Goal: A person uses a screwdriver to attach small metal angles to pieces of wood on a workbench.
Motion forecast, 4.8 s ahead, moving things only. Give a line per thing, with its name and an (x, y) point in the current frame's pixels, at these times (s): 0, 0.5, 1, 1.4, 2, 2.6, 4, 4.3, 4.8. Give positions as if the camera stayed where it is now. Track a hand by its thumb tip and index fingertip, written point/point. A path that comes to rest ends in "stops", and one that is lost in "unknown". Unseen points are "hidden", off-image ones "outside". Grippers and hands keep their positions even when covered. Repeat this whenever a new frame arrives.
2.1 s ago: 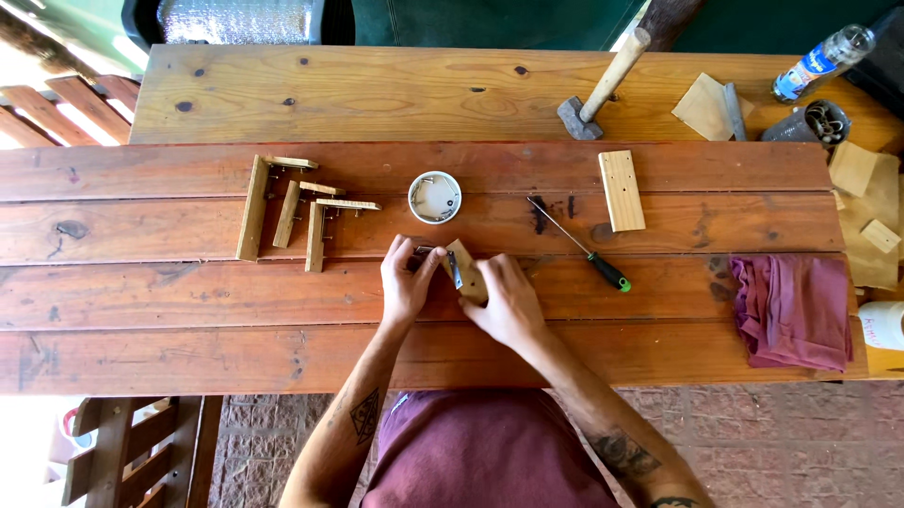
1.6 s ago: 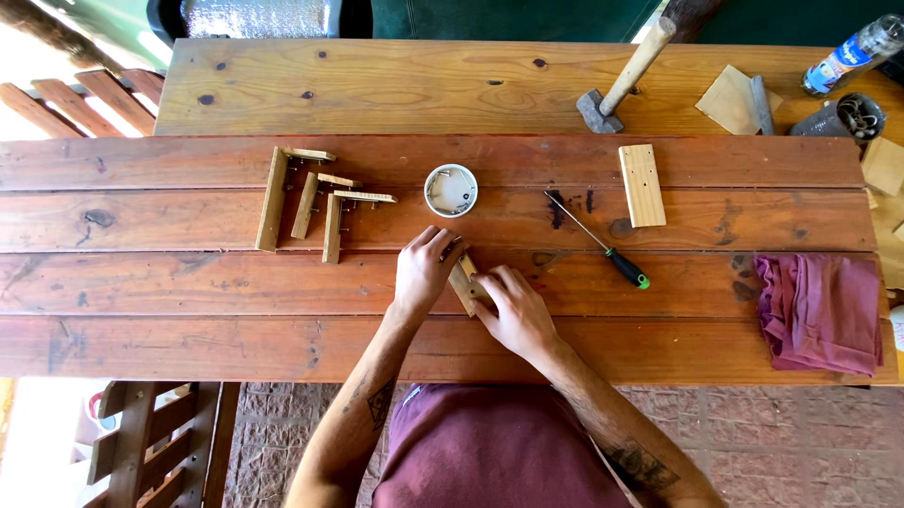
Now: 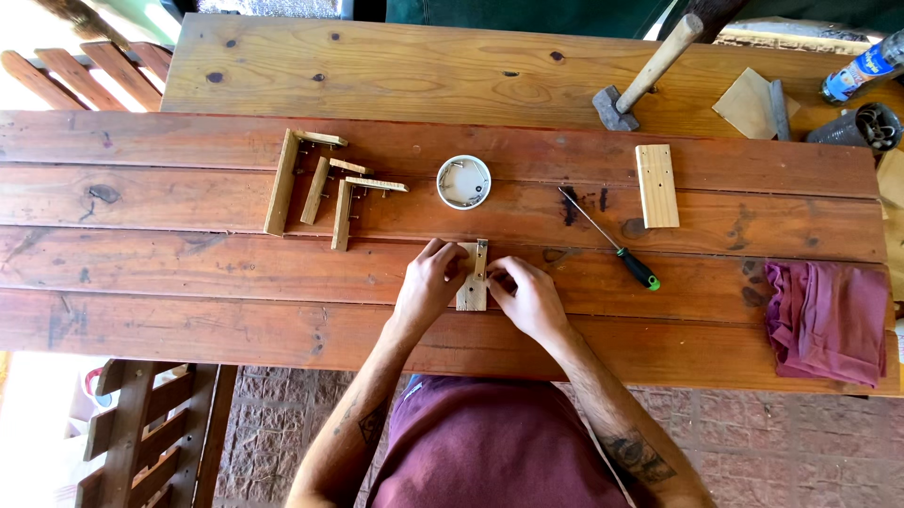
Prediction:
right hand: (491, 282)/(488, 266) (487, 262)/(487, 242) (485, 253)/(482, 240) (488, 245)/(484, 238) (488, 247)/(486, 240) (492, 211)/(489, 206) (470, 193)/(472, 195) (473, 190)/(478, 195) (495, 244)/(493, 247)

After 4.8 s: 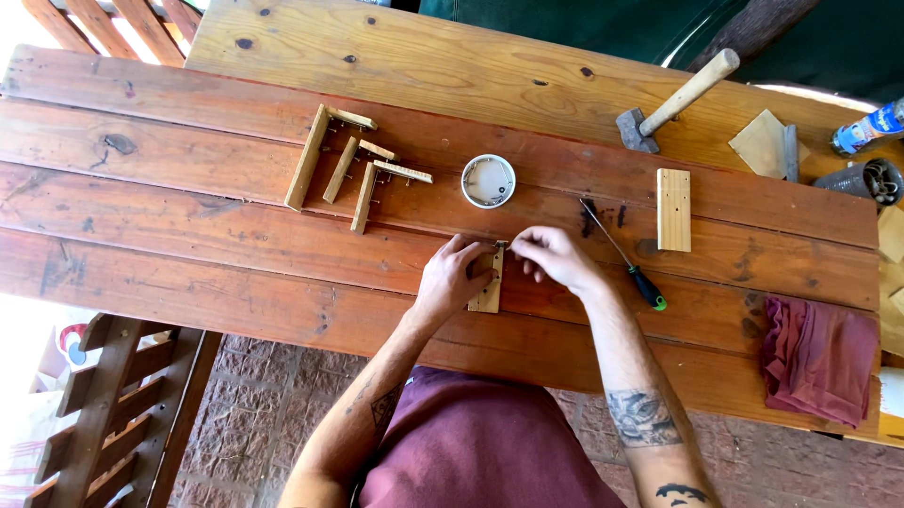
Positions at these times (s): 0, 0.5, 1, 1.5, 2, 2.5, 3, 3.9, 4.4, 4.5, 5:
green and black screwdriver: (631, 270) (631, 270) (631, 270) (631, 270) (631, 270) (631, 269) (578, 242) (536, 244) (523, 242) (521, 240) (512, 244)
left hand: (494, 279)/(494, 250) (494, 278)/(495, 251) (495, 263)/(492, 255) (497, 263)/(494, 252) (498, 262)/(495, 251) (491, 260)/(493, 254) (497, 261)/(496, 252) stops
right hand: (515, 245)/(512, 248) (500, 254)/(501, 256) (500, 255)/(502, 256) (496, 271)/(501, 260) (502, 268)/(505, 256) (637, 299)/(651, 281) (597, 244)/(617, 208) (549, 251)/(553, 209) (525, 248)/(531, 211) (519, 245)/(528, 216) (513, 252)/(512, 229)

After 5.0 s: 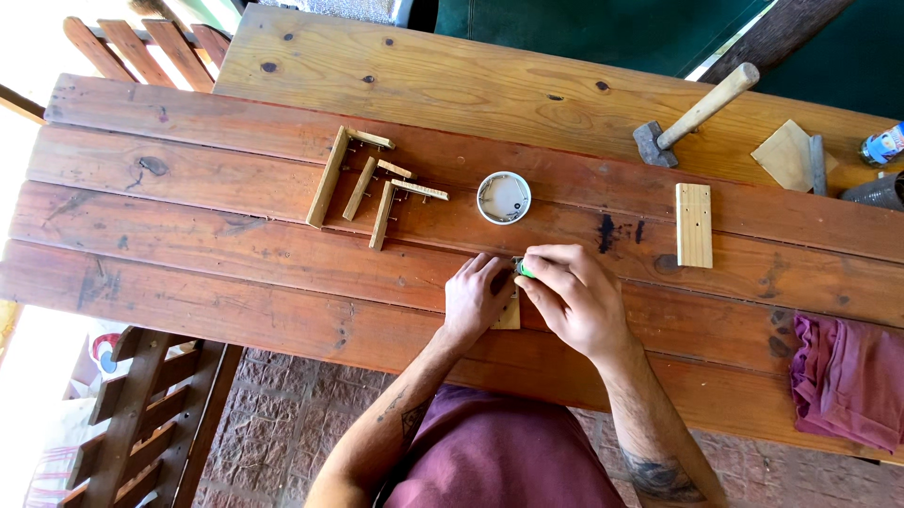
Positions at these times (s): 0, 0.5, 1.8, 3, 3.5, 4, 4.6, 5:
green and black screwdriver: (521, 267) (520, 265) (523, 263) (522, 261) (544, 254) (534, 257) (525, 260) (519, 261)
right hand: (522, 275)/(520, 253) (524, 274)/(520, 253) (528, 269)/(512, 250) (519, 270)/(506, 242) (566, 260)/(559, 250) (542, 274)/(552, 284) (549, 286)/(564, 297) (555, 263)/(564, 281)

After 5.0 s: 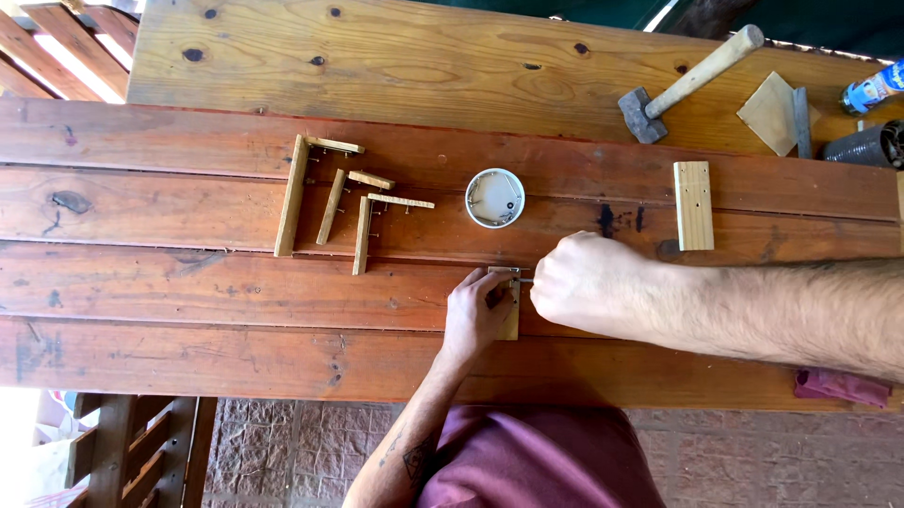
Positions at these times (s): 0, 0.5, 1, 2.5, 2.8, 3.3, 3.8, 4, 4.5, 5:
drilled pine block: (507, 308) (507, 311) (507, 310) (507, 308) (507, 310) (507, 314) (506, 310) (505, 302) (501, 289) (502, 288)
small metal angle bracket: (516, 279) (519, 282) (517, 281) (516, 278) (515, 279) (515, 280) (513, 280) (511, 268) (511, 257) (509, 257)
green and black screwdriver: (528, 281) (529, 281) (672, 231) (600, 241) (600, 241) (600, 241) (600, 241) (600, 241) (600, 241) (643, 236)
small screw: hidden hidden hidden (521, 215) (531, 286) (518, 306) hidden hidden hidden hidden
left hand: (509, 293)/(513, 277) (513, 295)/(518, 277) (506, 299)/(519, 279) (510, 299)/(510, 281) (510, 298)/(512, 277) (509, 296)/(513, 278) (507, 304)/(509, 295) (508, 298)/(511, 290) (512, 290)/(511, 281) (509, 292)/(509, 280)
right hand: (567, 278)/(579, 297) (576, 271)/(578, 286) (668, 241)/(678, 228) (523, 221)/(526, 214) (536, 289)/(535, 280) (525, 307)/(524, 311) (516, 346)/(524, 316) (517, 335)/(523, 307) (531, 307)/(533, 280) (653, 251)/(672, 226)

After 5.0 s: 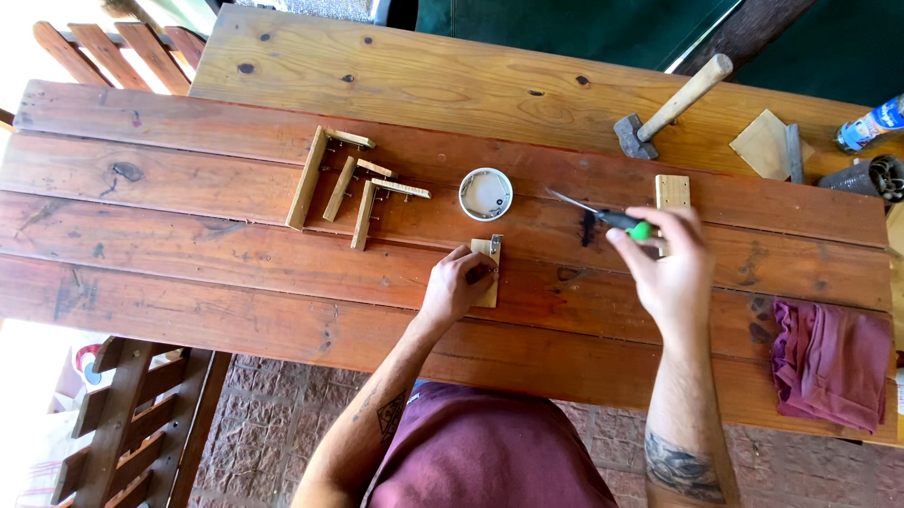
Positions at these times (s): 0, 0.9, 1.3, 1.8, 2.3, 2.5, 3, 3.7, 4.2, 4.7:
green and black screwdriver: (602, 214) (534, 259) (506, 265) (500, 262) (499, 264) (500, 265) (501, 263) (520, 256) (495, 264) (491, 263)
right hand: (613, 232)/(630, 209) (548, 259)/(555, 226) (512, 269)/(502, 242) (508, 269)/(500, 245) (505, 274)/(497, 253) (508, 276)/(501, 257) (507, 272)/(498, 254) (524, 263)/(531, 245) (544, 269)/(530, 273) (543, 273)/(547, 286)

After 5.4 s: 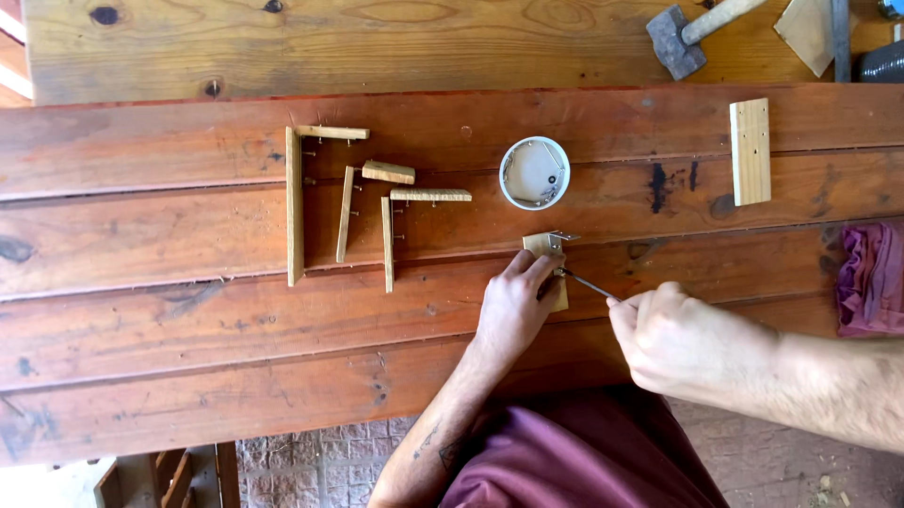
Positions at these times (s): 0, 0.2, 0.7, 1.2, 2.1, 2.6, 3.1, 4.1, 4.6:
drilled pine block: (548, 274) (545, 272) (552, 276) (551, 280) (550, 292) (551, 295) (550, 289) (558, 300) (566, 297)
small metal angle bracket: (557, 246) (553, 244) (562, 249) (560, 252) (561, 268) (562, 278) (562, 265) (567, 274) (570, 267)
green and black screwdriver: (599, 291) (600, 289) (611, 282) (634, 301) (610, 279) (598, 272) (586, 265) (689, 281) (720, 268)
right hand: (641, 322)/(627, 299) (629, 308)/(663, 321) (643, 299)/(630, 291) (664, 321)/(649, 306) (676, 288)/(669, 302) (630, 282)/(640, 300) (640, 255)/(649, 282) (712, 310)/(740, 301) (717, 283)/(717, 263)

